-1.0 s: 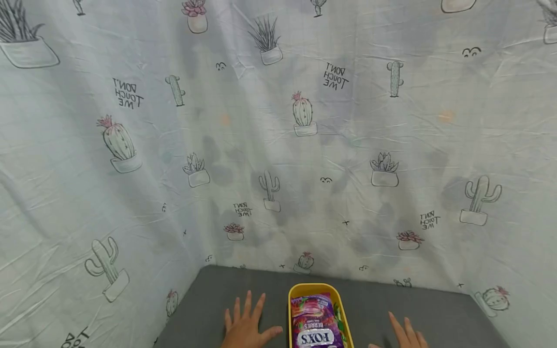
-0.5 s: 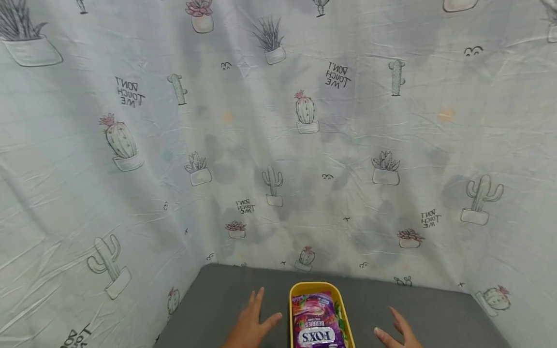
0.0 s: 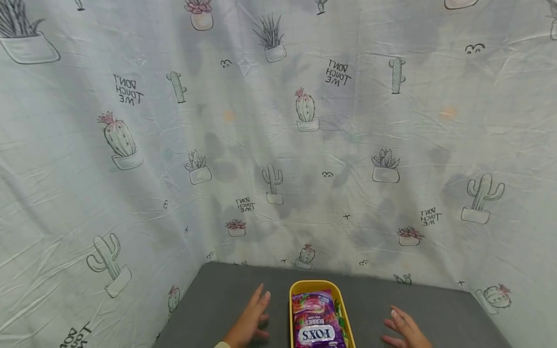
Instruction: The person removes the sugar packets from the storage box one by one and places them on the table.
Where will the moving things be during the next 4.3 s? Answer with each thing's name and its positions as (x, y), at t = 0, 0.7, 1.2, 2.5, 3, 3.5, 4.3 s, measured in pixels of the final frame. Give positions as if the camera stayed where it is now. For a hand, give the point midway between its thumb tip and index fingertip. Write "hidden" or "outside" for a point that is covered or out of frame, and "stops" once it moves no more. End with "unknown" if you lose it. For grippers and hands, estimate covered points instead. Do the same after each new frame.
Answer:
left hand: (261, 291) (284, 313) (288, 327) stops
right hand: (392, 315) (378, 308) (363, 303) (344, 300) (342, 304) (334, 306) (328, 319)

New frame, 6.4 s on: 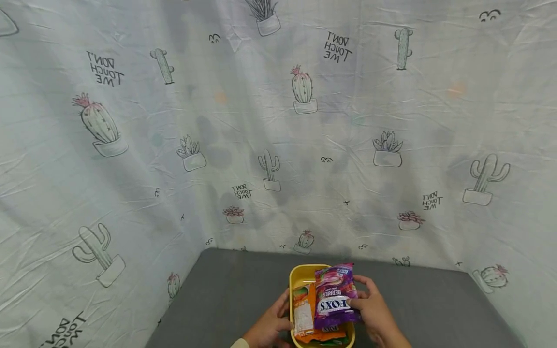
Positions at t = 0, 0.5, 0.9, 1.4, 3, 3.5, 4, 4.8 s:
purple Fox's berries candy packet: (336, 296) (353, 287) (372, 291) (389, 295) hidden (401, 314) stops
right hand: (350, 291) (369, 284) (390, 290) (409, 293) unknown

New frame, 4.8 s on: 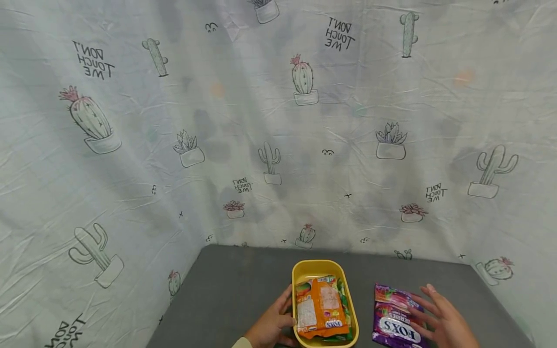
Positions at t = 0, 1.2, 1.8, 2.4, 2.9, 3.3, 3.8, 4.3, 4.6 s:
right hand: (428, 290) (390, 281) (369, 282) (364, 287) (354, 284) (352, 281) (347, 279) (340, 278) (335, 281)

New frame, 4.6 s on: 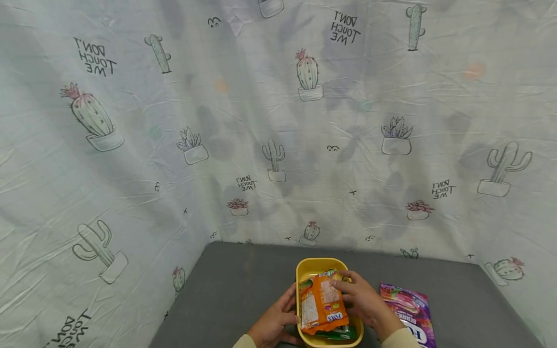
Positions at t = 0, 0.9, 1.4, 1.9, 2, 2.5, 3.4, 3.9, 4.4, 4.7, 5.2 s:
orange Fox's candy packet: (323, 303) (322, 301) (321, 302) (321, 302) (321, 302) (323, 300) (331, 291) (333, 287) (341, 281) (347, 279) (358, 279)
right hand: (335, 276) (330, 288) (329, 296) (331, 299) (331, 299) (333, 296) (341, 289) (345, 283) (355, 279) (361, 278) (373, 278)

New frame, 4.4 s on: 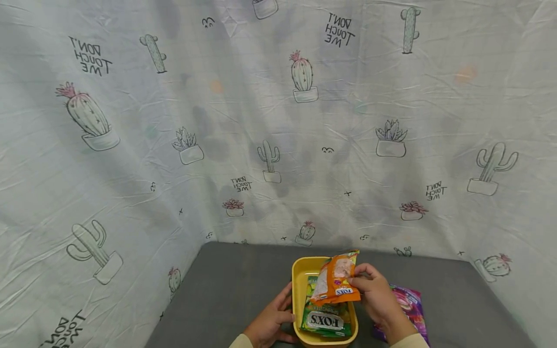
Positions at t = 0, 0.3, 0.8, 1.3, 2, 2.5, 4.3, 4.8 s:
orange Fox's candy packet: (336, 280) (342, 278) (353, 278) (365, 279) (381, 283) (385, 290) hidden (397, 305)
right hand: (350, 278) (356, 277) (367, 278) (381, 281) (396, 284) (400, 291) unknown

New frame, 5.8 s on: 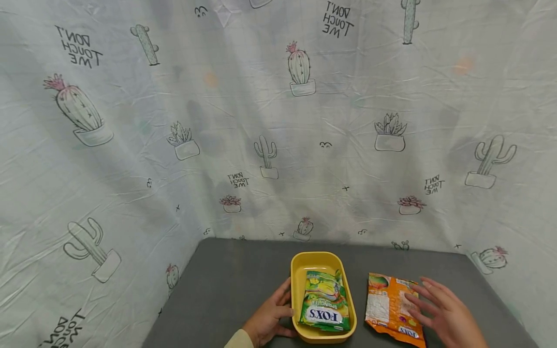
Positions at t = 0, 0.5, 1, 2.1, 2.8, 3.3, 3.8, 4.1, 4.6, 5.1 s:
right hand: (423, 279) (407, 275) (392, 274) (360, 275) (346, 279) (333, 284) (327, 288) (326, 288) (323, 288) (320, 290)

